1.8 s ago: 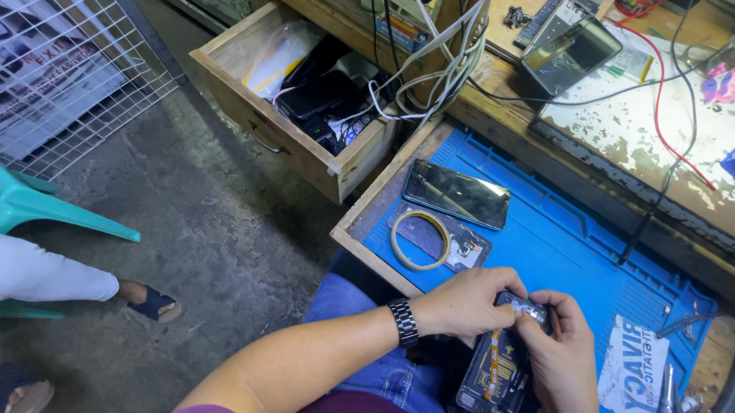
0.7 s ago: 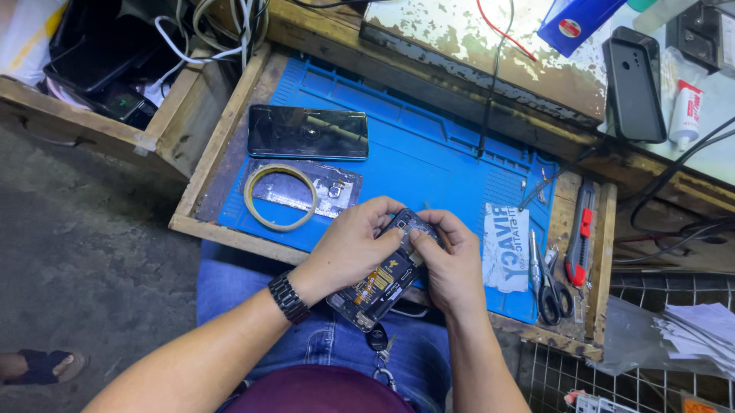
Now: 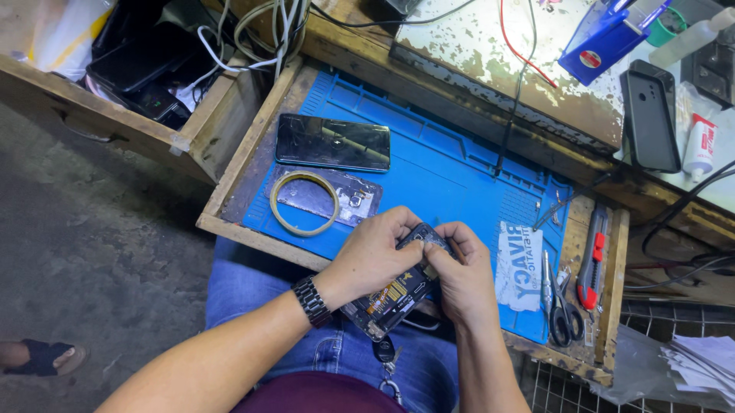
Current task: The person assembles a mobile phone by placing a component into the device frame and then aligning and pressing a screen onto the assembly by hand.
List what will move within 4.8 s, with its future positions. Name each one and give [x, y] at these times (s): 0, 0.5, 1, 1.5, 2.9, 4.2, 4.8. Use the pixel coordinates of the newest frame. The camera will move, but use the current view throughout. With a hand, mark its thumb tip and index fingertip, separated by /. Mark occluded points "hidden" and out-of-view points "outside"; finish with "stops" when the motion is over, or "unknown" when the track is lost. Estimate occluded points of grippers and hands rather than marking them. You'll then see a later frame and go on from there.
thin scalpel with copper-colored handle: hidden hidden [469, 255] [488, 268] [508, 267] [478, 284] [474, 273]
right hand: [428, 244]/[431, 237] [427, 245]/[429, 240] [442, 249]/[446, 225] [463, 262]/[473, 240] [495, 261]/[507, 236] [451, 268]/[452, 251] [447, 262]/[445, 245]

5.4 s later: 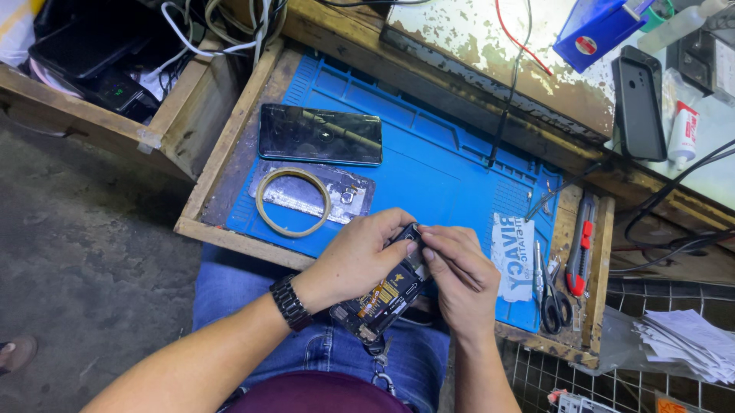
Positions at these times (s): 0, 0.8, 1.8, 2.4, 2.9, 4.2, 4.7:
opened phone with exposed battery: [387, 287] [393, 272] [430, 246] [425, 260] [416, 246] [418, 252] [418, 254]
thin scalpel with copper-colored handle: [455, 266] [468, 251] [506, 257] [495, 256] [491, 244] [489, 257] [490, 257]
left hand: [415, 244]/[416, 233] [412, 236]/[415, 219] [392, 233]/[404, 230] [414, 245]/[416, 241] [406, 238]/[414, 227] [408, 251]/[416, 238] [410, 249]/[418, 237]
right hand: [423, 251]/[423, 235] [442, 240]/[450, 221] [489, 238]/[498, 223] [474, 243]/[484, 228] [479, 240]/[489, 218] [458, 242]/[477, 221] [461, 245]/[477, 222]

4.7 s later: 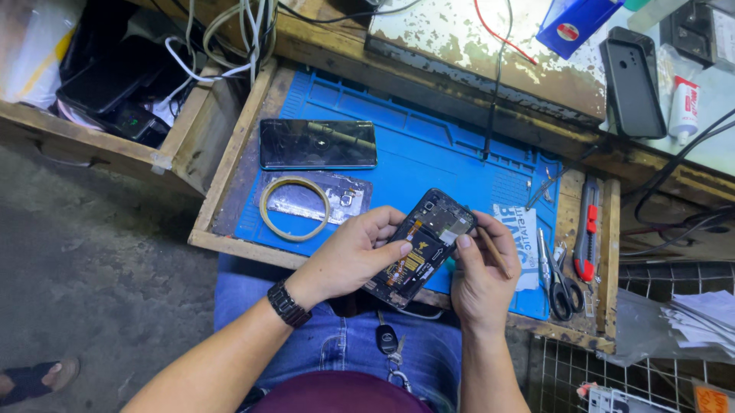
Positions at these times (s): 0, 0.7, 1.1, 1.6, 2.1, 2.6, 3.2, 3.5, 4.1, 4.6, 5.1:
opened phone with exposed battery: [420, 249] [423, 248] [441, 246] [418, 214] [412, 209] [409, 206] [406, 206] [402, 205] [399, 204] stops
thin scalpel with copper-colored handle: [491, 247] [495, 246] [508, 245] [482, 282] [404, 300] [400, 298] [391, 300] [388, 300] stops
left hand: [411, 245]/[418, 233] [400, 231]/[417, 232] [416, 224]/[449, 231] [388, 189]/[437, 205] [384, 190]/[430, 202] [378, 191]/[424, 202] [373, 190]/[420, 204] [366, 189]/[416, 201] [360, 190]/[412, 198] stops
right hand: [461, 237]/[476, 214] [472, 236]/[481, 216] [483, 232]/[495, 212] [473, 259]/[476, 238] [388, 288]/[392, 274] [383, 283]/[388, 271] [374, 281]/[381, 269] [370, 282]/[378, 269] [363, 279]/[375, 270] [373, 280]/[380, 273] [369, 280]/[377, 274]

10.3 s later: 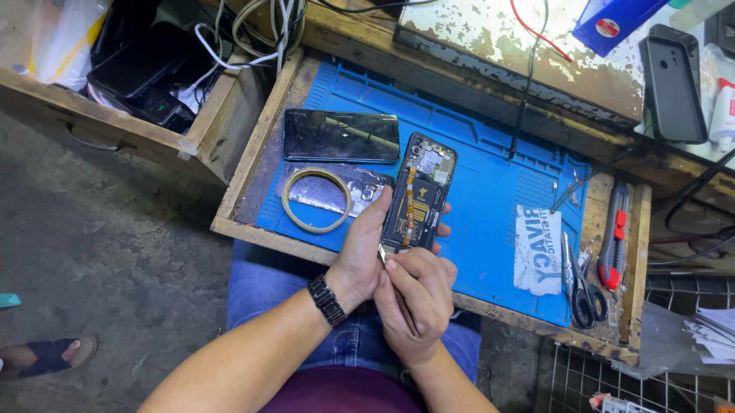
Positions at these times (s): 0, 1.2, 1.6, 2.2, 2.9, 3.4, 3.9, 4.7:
thin scalpel with copper-colored handle: [399, 293] [406, 297] [402, 298] [403, 286] [430, 286] [463, 295] [461, 293] [472, 297]
right hand: [381, 273]/[390, 262] [389, 273]/[395, 269] [383, 274]/[391, 267] [388, 262]/[396, 248] [408, 275]/[421, 258] [442, 290]/[458, 272] [445, 281]/[450, 269] [453, 286]/[462, 269]

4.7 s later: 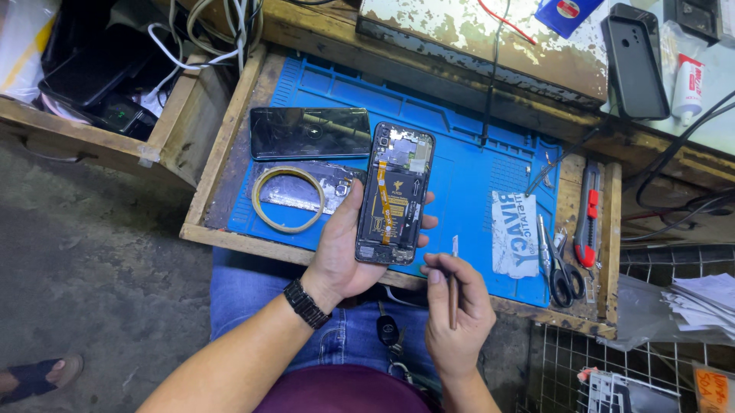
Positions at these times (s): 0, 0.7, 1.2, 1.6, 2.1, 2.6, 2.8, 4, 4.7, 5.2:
thin scalpel with copper-colored handle: [454, 285] [433, 297] [431, 297] [429, 295] [432, 298] [427, 297] [433, 299] [428, 295] stops
right hand: [435, 275]/[443, 257] [416, 284]/[420, 266] [412, 281]/[414, 267] [410, 282]/[412, 266] [414, 282]/[416, 268] [411, 285]/[412, 269] [416, 287]/[417, 272] [410, 280]/[411, 266] stops

